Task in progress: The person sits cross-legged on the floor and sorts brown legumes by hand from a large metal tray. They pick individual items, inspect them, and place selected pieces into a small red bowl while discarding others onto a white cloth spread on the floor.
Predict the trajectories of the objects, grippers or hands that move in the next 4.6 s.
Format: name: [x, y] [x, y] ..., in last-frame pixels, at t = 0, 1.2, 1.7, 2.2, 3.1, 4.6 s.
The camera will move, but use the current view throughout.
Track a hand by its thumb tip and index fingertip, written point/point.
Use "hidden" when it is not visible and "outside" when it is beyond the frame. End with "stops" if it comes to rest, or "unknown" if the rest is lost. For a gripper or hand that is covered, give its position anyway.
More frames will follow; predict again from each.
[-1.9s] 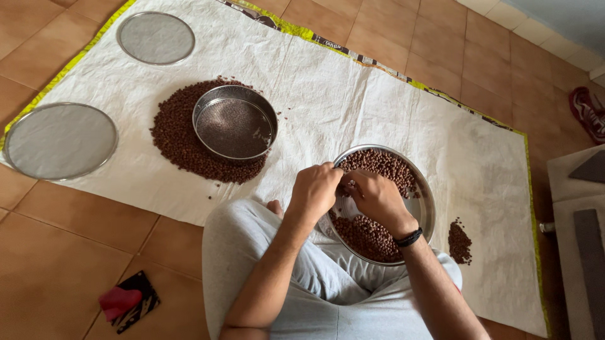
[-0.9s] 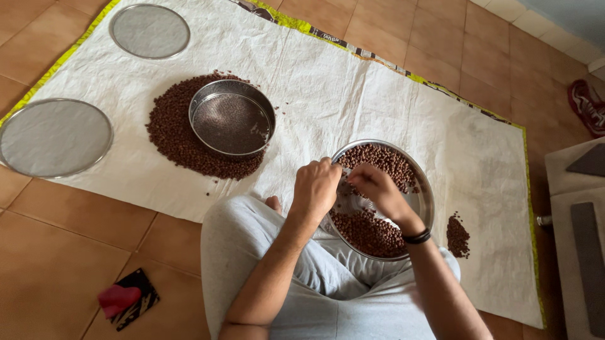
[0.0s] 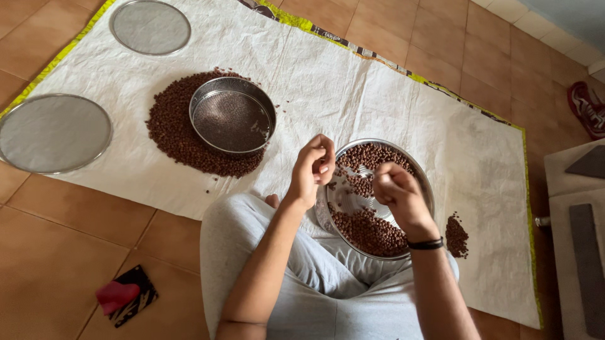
left hand: [324, 150]/[330, 160] [328, 181]/[331, 180] [323, 149]/[328, 156] [354, 177]/[354, 176] [347, 188]/[354, 178] [333, 156]/[343, 165]
right hand: [380, 178]/[379, 181] [377, 193]/[375, 177] [381, 194]/[382, 189] [370, 193]/[370, 188] [381, 201]/[376, 194] [407, 188]/[401, 185]

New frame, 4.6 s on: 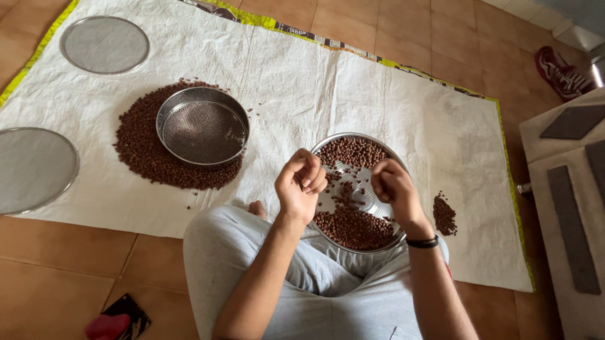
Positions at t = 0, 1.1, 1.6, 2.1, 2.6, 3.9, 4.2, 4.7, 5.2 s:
left hand: [302, 157]/[312, 165] [323, 163]/[333, 180] [378, 250]/[382, 281] [387, 271]/[388, 296] [438, 324]/[433, 329] [419, 270]/[417, 267] [346, 178]/[353, 178] [350, 184]/[351, 186] [356, 177]/[355, 186]
right hand: [383, 178]/[376, 176] [373, 179]/[371, 177] [396, 275]/[395, 268] [415, 286]/[418, 281] [392, 285]/[380, 288] [449, 252]/[448, 249] [399, 211]/[396, 196] [408, 198]/[405, 188] [382, 186]/[382, 183]

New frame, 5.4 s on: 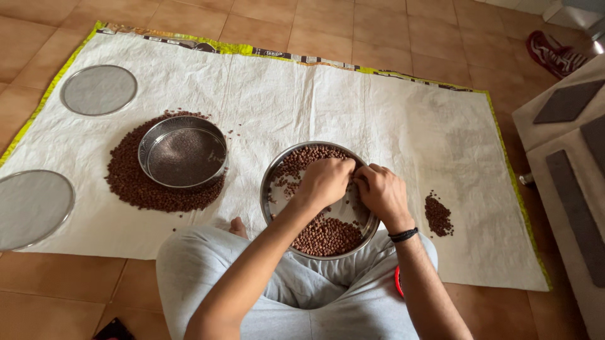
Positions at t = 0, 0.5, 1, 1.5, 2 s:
left hand: [342, 169]/[345, 172] [335, 170]/[339, 173] [337, 155]/[341, 166] [351, 158]/[355, 172] [303, 225]/[315, 236]
right hand: [360, 179]/[360, 175] [376, 182]/[377, 178] [369, 179]/[366, 174] [417, 224]/[415, 222] [399, 292]/[432, 252]

